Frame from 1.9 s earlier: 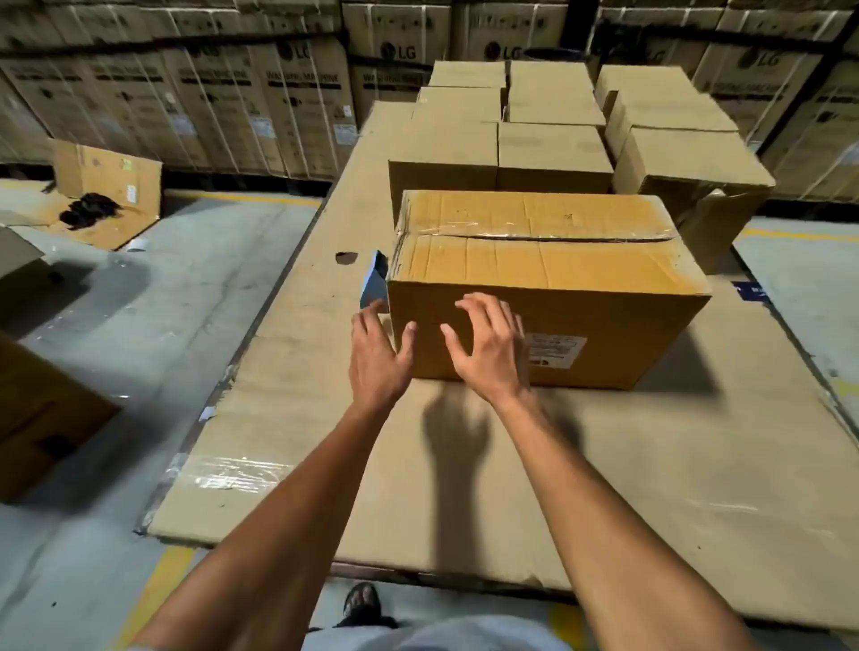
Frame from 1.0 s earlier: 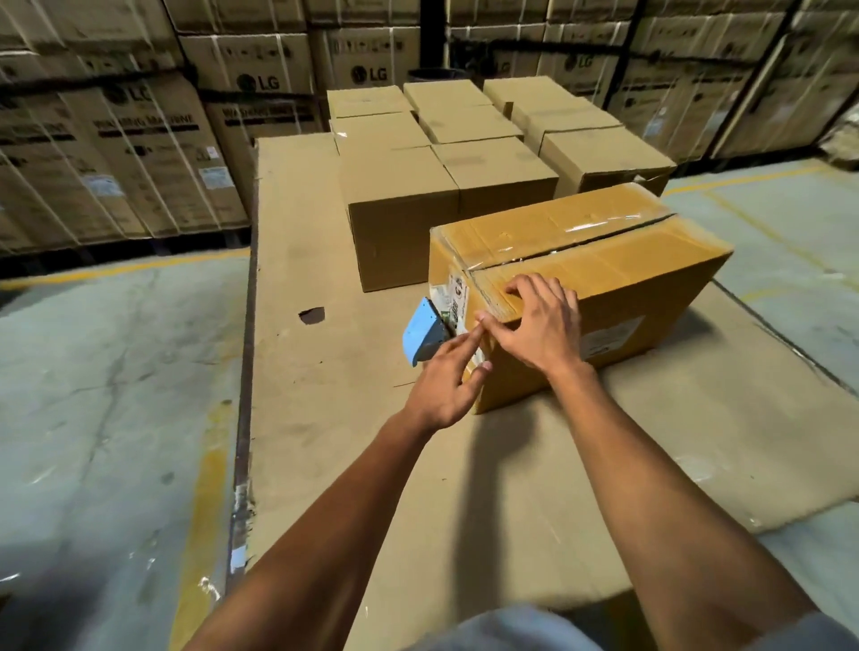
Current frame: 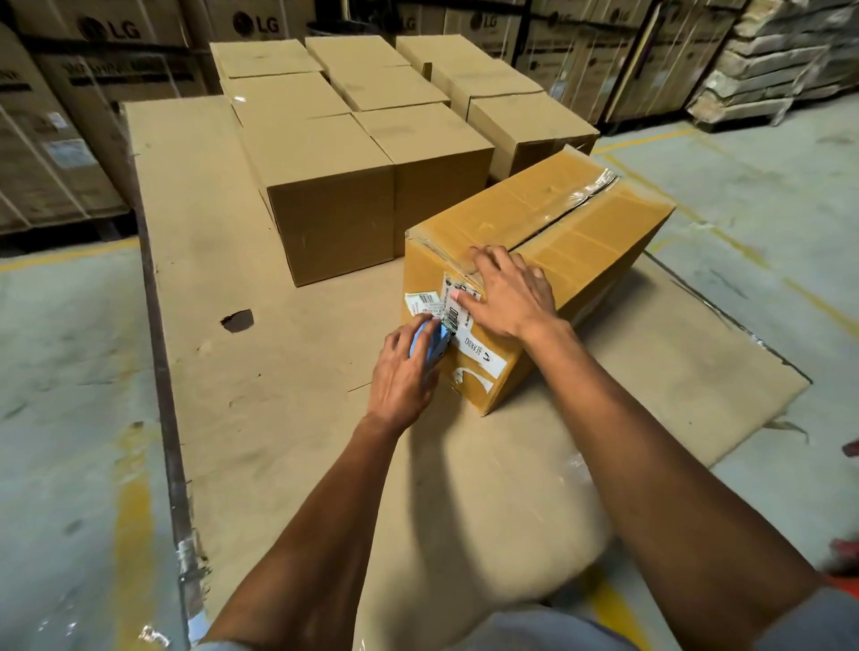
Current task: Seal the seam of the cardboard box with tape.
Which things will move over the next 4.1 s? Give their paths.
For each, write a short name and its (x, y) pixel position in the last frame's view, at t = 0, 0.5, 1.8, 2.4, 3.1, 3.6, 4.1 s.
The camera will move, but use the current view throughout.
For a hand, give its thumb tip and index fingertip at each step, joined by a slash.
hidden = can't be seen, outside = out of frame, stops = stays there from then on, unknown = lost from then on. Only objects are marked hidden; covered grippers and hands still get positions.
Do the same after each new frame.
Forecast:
blue tape cutter with tape roll: (429, 344) (441, 323) (437, 319) (440, 322) (437, 336) (413, 368) (368, 384)
left hand: (434, 376)/(433, 323) (428, 364)/(441, 318) (434, 350)/(441, 317) (435, 353)/(444, 317) (435, 353)/(437, 321) (411, 352)/(417, 333) (366, 352)/(367, 347)
right hand: (454, 291)/(473, 246) (455, 294)/(472, 238) (454, 323)/(462, 237) (450, 320)/(460, 236) (448, 330)/(461, 234) (441, 357)/(412, 279) (407, 370)/(380, 334)

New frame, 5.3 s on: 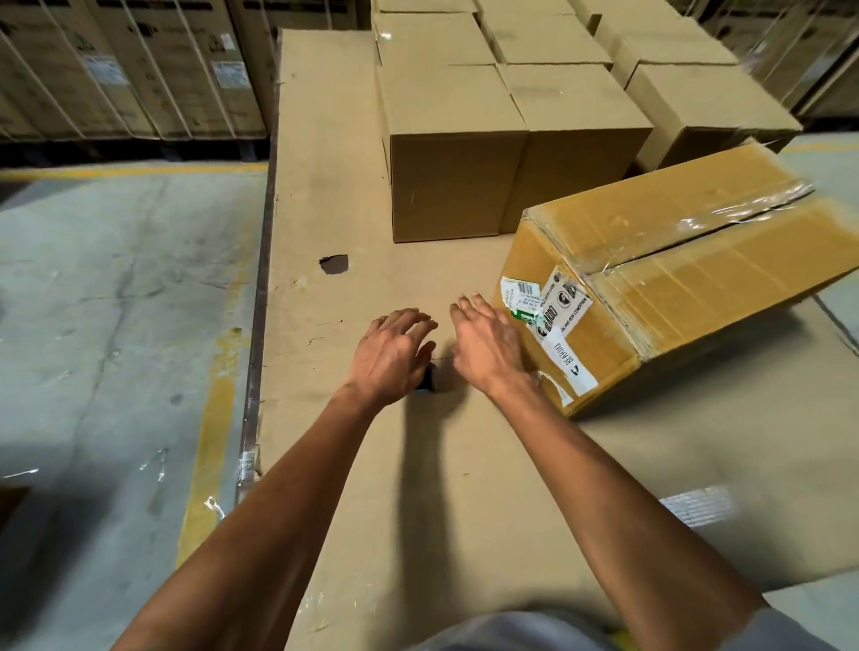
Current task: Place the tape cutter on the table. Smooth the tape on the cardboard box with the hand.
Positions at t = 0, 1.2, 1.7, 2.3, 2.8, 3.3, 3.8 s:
yellow-brown cardboard box with white labels: (678, 271) (688, 294) (688, 291) (693, 298) (702, 321) (696, 316) (693, 317)
blue tape cutter with tape roll: (425, 376) (422, 399) stops
left hand: (427, 345)/(431, 325) (579, 319)/(549, 278) (579, 322)/(553, 280) (567, 294)/(552, 244) (659, 323)/(669, 284) (641, 347)/(661, 296) (646, 333)/(661, 295)
right hand: (458, 341)/(456, 300) (594, 290)/(589, 248) (593, 291)/(590, 246) (595, 321)/(605, 258) (650, 347)/(682, 288) (641, 352)/(678, 294) (639, 341)/(681, 294)

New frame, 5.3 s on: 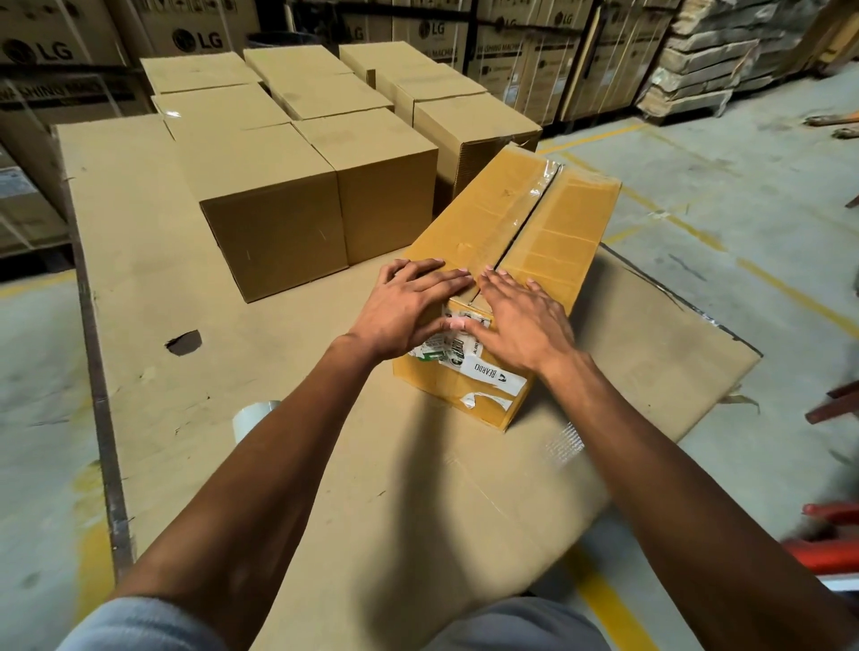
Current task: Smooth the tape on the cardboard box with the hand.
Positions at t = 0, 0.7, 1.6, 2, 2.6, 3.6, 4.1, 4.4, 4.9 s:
yellow-brown cardboard box with white labels: (503, 282) (503, 281) (504, 280) (503, 281) (500, 287) (494, 279) (478, 265) (446, 255) (405, 238)
left hand: (462, 317)/(467, 272) (453, 301)/(466, 270) (458, 317)/(459, 276) (466, 319)/(461, 273) (428, 324)/(451, 266) (508, 309)/(509, 251) (491, 285)/(470, 239) (454, 272)/(440, 228) (396, 246)/(381, 203)
right hand: (456, 317)/(484, 269) (466, 301)/(484, 267) (463, 313)/(485, 267) (462, 328)/(479, 263) (449, 329)/(464, 264) (522, 262)/(510, 242) (517, 271)/(530, 206) (491, 259)/(490, 209) (486, 228)/(447, 187)

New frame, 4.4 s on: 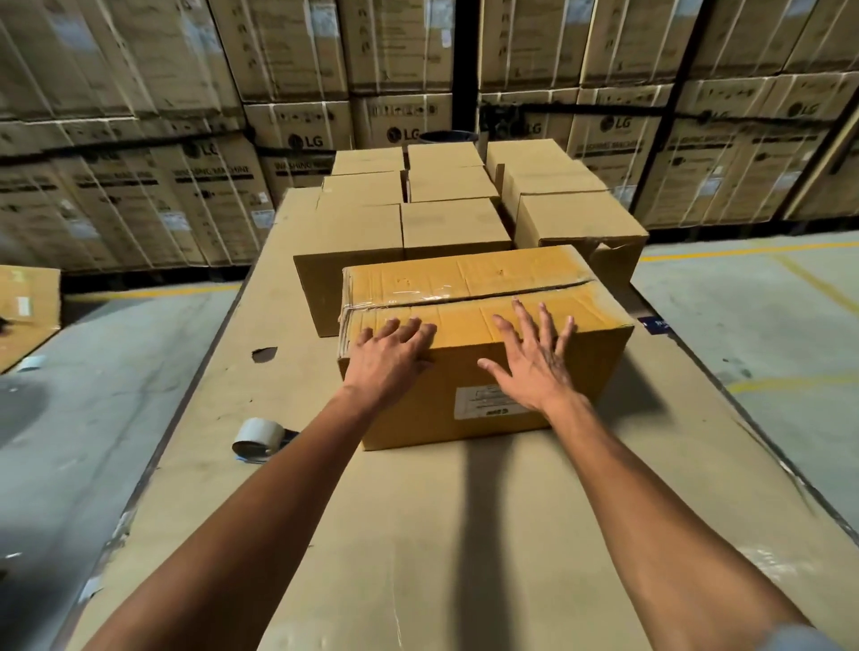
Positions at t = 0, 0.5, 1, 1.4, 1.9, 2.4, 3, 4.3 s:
yellow-brown cardboard box with white labels: (481, 342) (452, 316) (467, 309) stops
blue tape cutter with tape roll: (264, 442) (264, 442) (264, 442) (281, 445) (298, 446) (304, 448) (310, 448) (294, 398)
left hand: (430, 360)/(431, 317) (398, 322)/(397, 283) (316, 399)/(320, 358) (240, 435)/(242, 409) (256, 434)/(260, 413) (274, 435)/(264, 416) (267, 426)/(256, 405) (269, 383)/(259, 365)
right hand: (481, 359)/(497, 309) (502, 326)/(465, 280) (400, 390)/(386, 353) (309, 434)/(323, 431) (305, 443)/(308, 450) (306, 448)/(307, 450) (324, 462)/(319, 449) (307, 394)/(298, 393)

